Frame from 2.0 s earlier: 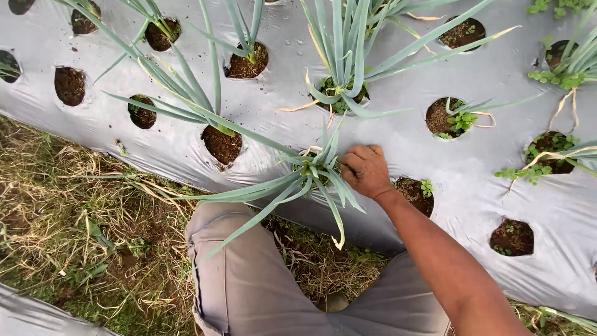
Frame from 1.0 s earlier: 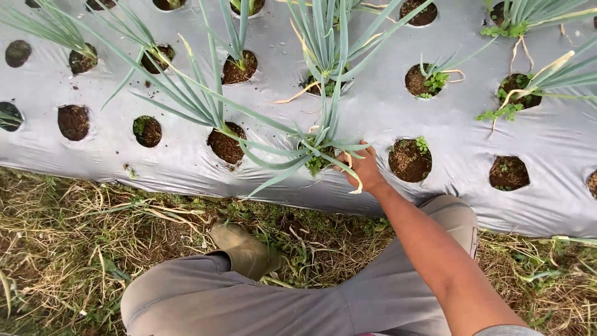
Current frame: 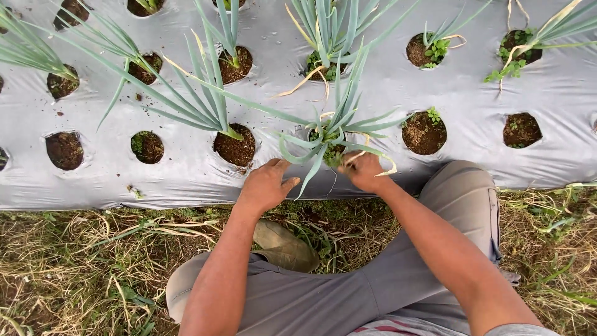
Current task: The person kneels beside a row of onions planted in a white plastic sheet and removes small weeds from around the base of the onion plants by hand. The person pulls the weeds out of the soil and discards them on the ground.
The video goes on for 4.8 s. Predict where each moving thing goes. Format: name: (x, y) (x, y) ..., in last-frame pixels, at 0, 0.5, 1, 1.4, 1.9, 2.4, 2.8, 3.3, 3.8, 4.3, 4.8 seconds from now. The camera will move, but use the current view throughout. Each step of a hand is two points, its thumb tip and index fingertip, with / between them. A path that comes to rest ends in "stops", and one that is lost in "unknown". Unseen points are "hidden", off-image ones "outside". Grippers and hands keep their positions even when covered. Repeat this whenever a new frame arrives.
small green weed clump: (332, 159) (332, 159) (332, 159) (332, 159) (332, 159) (332, 159) (332, 159) (324, 152) (323, 200) hidden hidden
long green onion leaf: (257, 106) (257, 106) (257, 106) (244, 94) (237, 98) stops
left hand: (296, 178)/(289, 161) (318, 158)/(300, 142) (323, 150)/(310, 135) (305, 143)/(296, 135) (309, 129)/(300, 121) (299, 138)/(292, 134) (301, 137)/(292, 133) (307, 132)/(297, 127) (301, 134)/(293, 131) (310, 124)/(303, 129) (308, 127)/(302, 131)
right hand: (343, 167)/(345, 171) (333, 142)/(341, 140) (333, 139)/(341, 142) (333, 159)/(333, 157) (332, 135)/(339, 133) (335, 148)/(339, 149) (323, 173)/(330, 156) (329, 152)/(327, 149) (325, 194)/(323, 190) (321, 154)/(319, 148) (324, 152)/(321, 150)

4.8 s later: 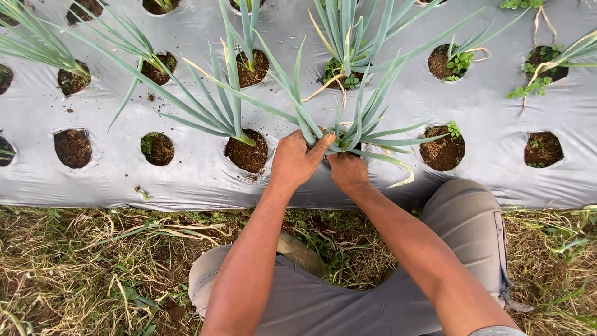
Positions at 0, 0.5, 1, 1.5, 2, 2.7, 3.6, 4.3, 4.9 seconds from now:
green onion leaf with pale base: hidden hidden hidden hidden (309, 177) (324, 238) (361, 234) (344, 253) (344, 253)
long green onion leaf: (257, 103) (256, 101) (253, 102) (253, 101) (277, 116) stops
left hand: (328, 138)/(320, 141) (325, 138)/(317, 141) (329, 142)/(319, 139) (332, 149)/(323, 140) (330, 165)/(327, 153) (326, 187)/(327, 162) (313, 165)/(301, 152) (351, 194)/(350, 173) (377, 170)/(386, 134)
right hand: (337, 160)/(334, 158) (335, 218)/(330, 208) (342, 159)/(336, 159) (345, 200)/(345, 194) (339, 155)/(332, 158) (334, 162)/(334, 172) (399, 172)/(400, 169) (380, 160)/(382, 150) (368, 154)/(365, 140)

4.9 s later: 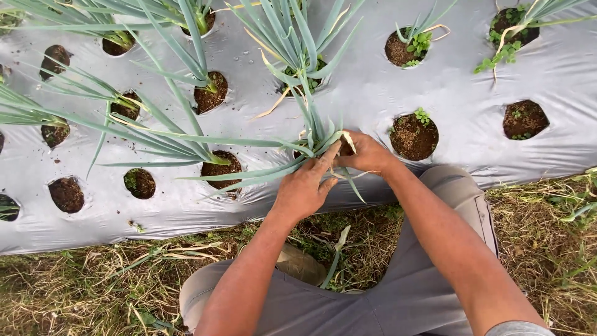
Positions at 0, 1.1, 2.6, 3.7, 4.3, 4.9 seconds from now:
dry tan onion leaf: (305, 128) (305, 128) (312, 125) (337, 83) (291, 135) (321, 114)
onion leaf with curled yellow tip: (343, 137) (343, 137) (245, 197) (252, 200) (263, 204) (252, 201)
left hand: (334, 179)/(336, 141) (309, 199)/(308, 177) (302, 191)/(295, 161) (307, 195)/(302, 174) (315, 196)/(320, 173) (308, 193)/(315, 173)
right hand: (337, 157)/(331, 143) (327, 130)/(326, 130) (309, 135)/(308, 142) (331, 94)/(329, 104) (300, 151)/(307, 158) (323, 110)/(320, 119)

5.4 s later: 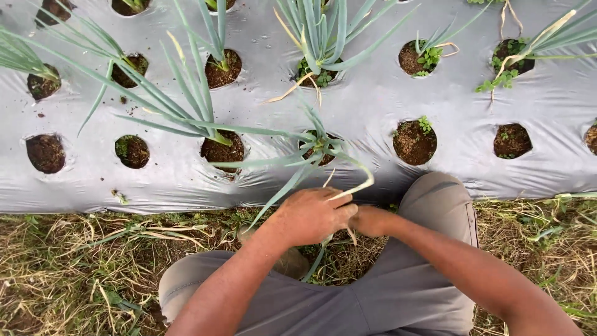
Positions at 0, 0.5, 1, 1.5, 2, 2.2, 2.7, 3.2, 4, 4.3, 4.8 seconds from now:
dry tan onion leaf: (351, 231) (310, 241) (310, 241) (310, 241) (310, 241) (310, 241) (310, 241) (310, 241) hidden hidden hidden
onion leaf with curled yellow tip: (364, 172) (364, 172) (364, 172) (364, 172) (364, 172) (359, 149) (379, 142) (358, 127) hidden hidden hidden
long green onion leaf: (247, 130) (247, 130) (247, 130) (247, 130) (247, 130) (247, 130) (247, 130) (247, 130) (247, 130) (247, 130) (247, 148)
left hand: (345, 220)/(350, 204) (292, 180)/(287, 170) (315, 174)/(298, 152) (316, 169)/(294, 150) (315, 160)/(303, 144) (315, 158)/(304, 143) (320, 158)/(306, 141) (315, 149)/(311, 139) (297, 150)/(293, 123) (297, 152)/(289, 139) (298, 156)/(294, 163)
right hand: (343, 217)/(347, 224) (323, 178)/(329, 170) (329, 151)/(329, 147) (338, 153)/(342, 157) (322, 152)/(322, 147) (325, 151)/(326, 148) (324, 153)/(324, 152) (327, 157)/(324, 163) (313, 189)/(312, 177) (312, 167)/(314, 159) (311, 154)/(311, 158)

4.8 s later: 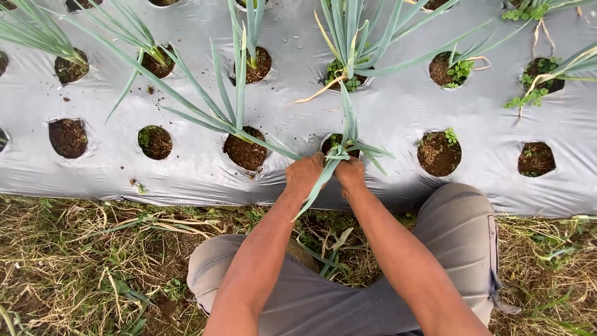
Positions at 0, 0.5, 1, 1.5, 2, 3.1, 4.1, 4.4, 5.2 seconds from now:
long green onion leaf: (275, 149) (282, 154) (307, 212) (309, 231) (336, 234) stops
left hand: (322, 160)/(317, 167) (333, 161)/(325, 170) (345, 268)/(342, 265) (364, 287)/(369, 269) (316, 167)/(316, 138) (309, 162)/(311, 141) (325, 108)/(324, 91) (325, 113)/(322, 97) (342, 100)/(330, 82)
right hand: (334, 159)/(332, 163) (333, 155)/(330, 160) (328, 165)/(326, 171) (332, 244)/(328, 231) (368, 140)/(367, 131) (374, 179)/(370, 174) (358, 92)/(362, 94) (366, 93)/(368, 94) (352, 80)/(361, 89)

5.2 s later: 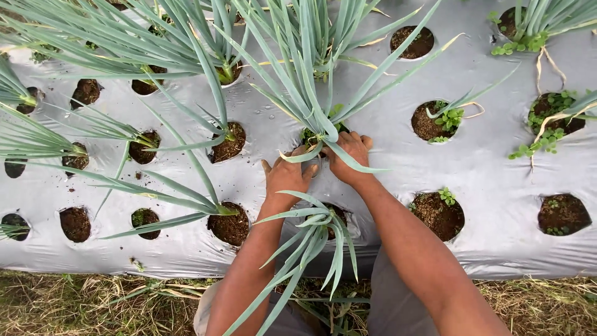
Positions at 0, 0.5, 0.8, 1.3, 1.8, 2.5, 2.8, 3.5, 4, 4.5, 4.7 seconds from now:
small green weed sprigs: (340, 128) (340, 128) (340, 128) (335, 132) (336, 131) (368, 135) (362, 137) (359, 136) (350, 133) (342, 130) (361, 114)
left hand: (315, 168)/(303, 148) (314, 168)/(318, 169) (316, 175)/(320, 176) (309, 147)/(308, 139) (319, 138)/(318, 134) (321, 155)/(314, 148) (327, 143)/(320, 143) (316, 174)/(313, 173) (299, 148)/(285, 136) (297, 147)/(288, 137) (296, 148)/(288, 140)
right hand: (324, 146)/(335, 154) (321, 151)/(330, 155) (323, 157)/(328, 152) (334, 158)/(335, 155) (342, 156)/(340, 151) (371, 137)/(366, 130) (367, 139)/(360, 130) (365, 139)/(358, 129) (336, 134)/(348, 123) (338, 134)/(346, 133) (353, 122)/(356, 118)

